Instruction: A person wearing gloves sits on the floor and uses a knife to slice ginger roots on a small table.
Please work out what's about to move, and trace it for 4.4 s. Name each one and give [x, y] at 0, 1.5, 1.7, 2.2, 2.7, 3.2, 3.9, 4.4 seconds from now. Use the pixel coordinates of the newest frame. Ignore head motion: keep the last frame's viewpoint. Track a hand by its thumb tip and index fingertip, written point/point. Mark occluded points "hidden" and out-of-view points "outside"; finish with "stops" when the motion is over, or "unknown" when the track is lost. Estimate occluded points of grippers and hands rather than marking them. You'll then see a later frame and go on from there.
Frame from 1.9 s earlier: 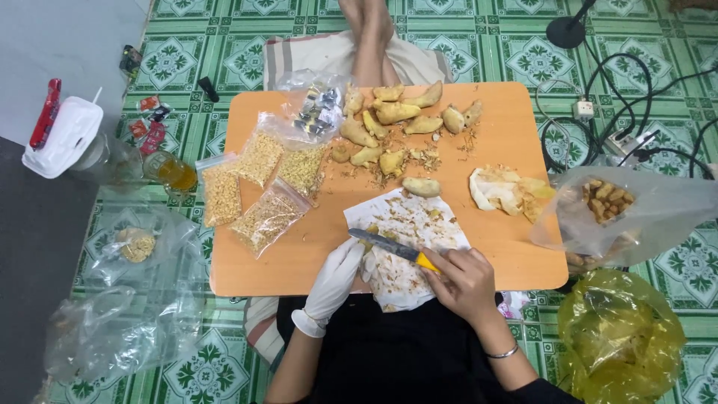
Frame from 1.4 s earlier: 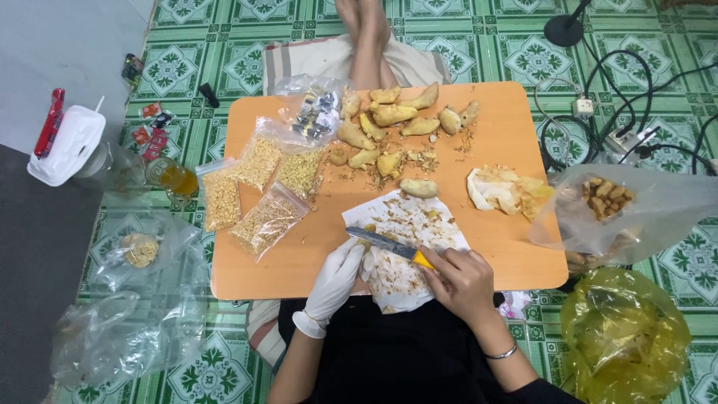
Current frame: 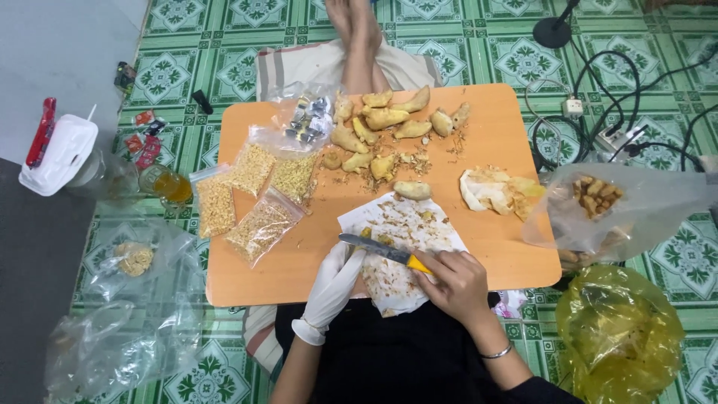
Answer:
knife with yellow handle: [395, 255] [409, 244] stops
right hand: [415, 268]/[414, 252] [424, 261]/[426, 243] stops

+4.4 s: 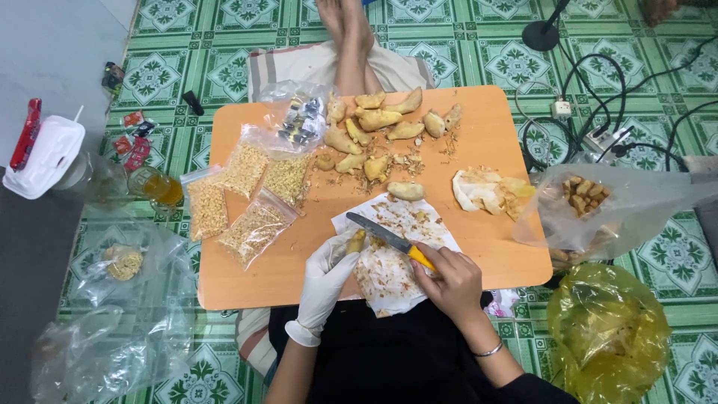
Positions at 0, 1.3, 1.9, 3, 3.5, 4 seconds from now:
small piece of ginger root: [355, 242] [348, 241] [351, 242] [343, 232] stops
left hand: [363, 253]/[359, 232] [352, 251]/[350, 230] [354, 253]/[354, 234] [338, 243]/[342, 226] stops

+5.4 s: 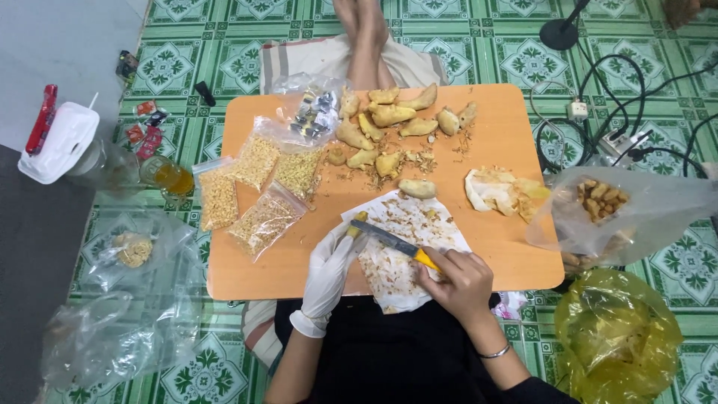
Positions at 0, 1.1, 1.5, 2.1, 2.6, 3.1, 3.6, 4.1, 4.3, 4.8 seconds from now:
knife with yellow handle: [405, 247] [403, 250] [403, 251] [412, 243] [405, 249] [406, 248] [415, 233] [400, 251] stops
small piece of ginger root: [356, 226] [355, 228] [357, 228] [358, 233] [359, 232] [360, 231] [359, 232] [366, 234] stops
left hand: [351, 237]/[354, 221] [344, 236]/[352, 219] [353, 241]/[357, 226] [363, 240]/[360, 221] [364, 244]/[360, 227] [363, 240]/[360, 225] [362, 239]/[360, 222] [364, 239]/[364, 230] stops

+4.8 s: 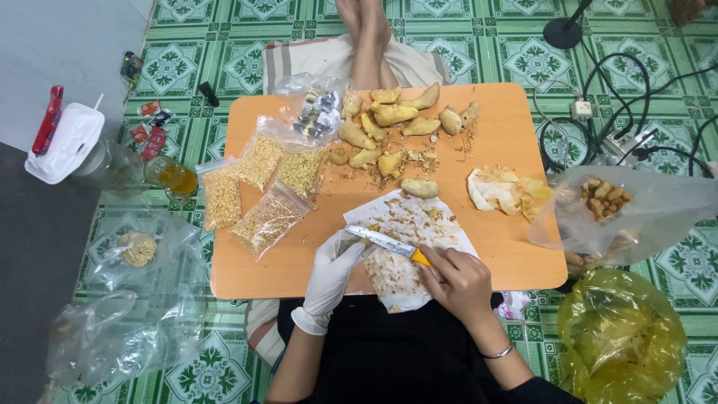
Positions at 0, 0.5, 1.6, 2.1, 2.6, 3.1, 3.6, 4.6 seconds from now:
knife with yellow handle: [402, 249] [407, 250] [413, 236] [405, 252] [407, 249] [414, 238] [403, 250] [408, 257]
left hand: [366, 243]/[366, 230] [362, 243]/[362, 227] [367, 244]/[370, 232] [364, 244]/[366, 230] [366, 241]/[369, 230] [361, 239]/[365, 222] [354, 238]/[360, 221] [349, 243]/[366, 236]

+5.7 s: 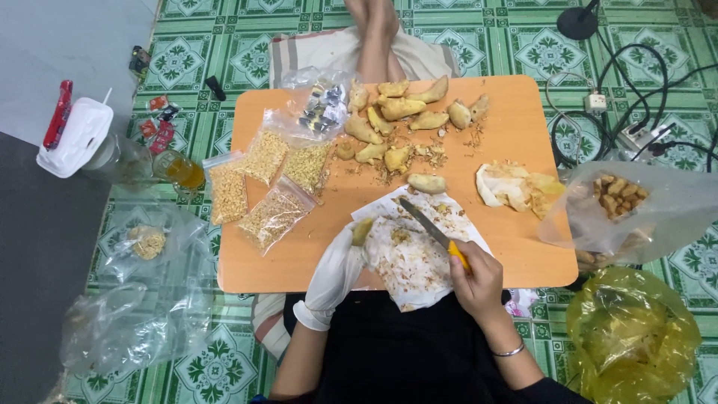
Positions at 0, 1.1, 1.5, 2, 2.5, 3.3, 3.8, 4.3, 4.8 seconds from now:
knife with yellow handle: [440, 237] [423, 237] [416, 248] [417, 246] [427, 239] [424, 235] [421, 240] [415, 250] [416, 249]
left hand: [347, 228]/[367, 215] [358, 219]/[374, 215] [370, 236]/[378, 222] [367, 233]/[376, 218] [364, 229]/[374, 216] [354, 225]/[371, 216] [348, 224]/[375, 221] [355, 228]/[371, 242] [351, 230]/[368, 230]
right hand: [455, 254]/[446, 243] [439, 254]/[439, 244] [432, 260]/[435, 251] [431, 258]/[436, 249] [440, 254]/[443, 244] [437, 251]/[440, 242] [436, 256]/[440, 244] [428, 260]/[426, 247] [429, 259]/[427, 248]

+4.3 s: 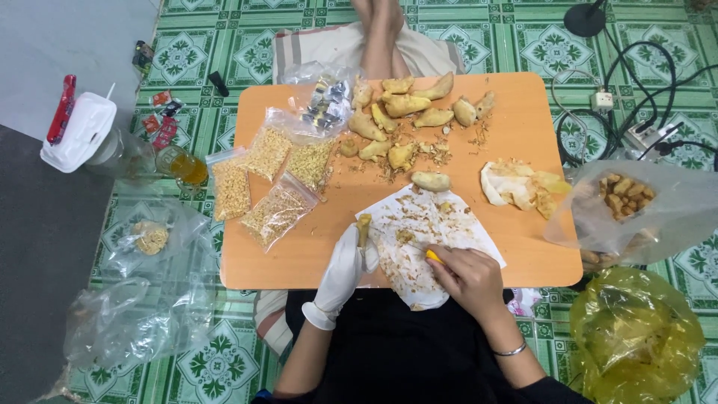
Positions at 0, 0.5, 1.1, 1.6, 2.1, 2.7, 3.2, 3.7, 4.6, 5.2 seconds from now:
knife with yellow handle: [417, 249] [418, 249] [416, 251] [417, 255] [423, 238] [424, 243] [424, 240] [433, 231] [420, 251] [415, 262]
small piece of ginger root: [363, 230] [361, 230] [363, 230] [364, 231] [363, 235] [369, 231] [362, 230] [373, 234] [384, 252] [384, 248]
left hand: [357, 226]/[373, 241] [352, 228]/[370, 229] [357, 233]/[374, 226] [357, 238]/[374, 235] [365, 238]/[372, 230] [377, 238]/[379, 218] [356, 224]/[370, 231] [395, 256]/[379, 208] [391, 276]/[390, 251] [395, 276]/[392, 254]
right hand: [431, 259]/[428, 246] [431, 259]/[430, 248] [429, 261]/[428, 251] [432, 260]/[431, 252] [439, 255]/[439, 244] [437, 254]/[439, 246] [440, 256]/[439, 246] [449, 254]/[446, 244] [439, 269]/[438, 257] [437, 275]/[436, 264]

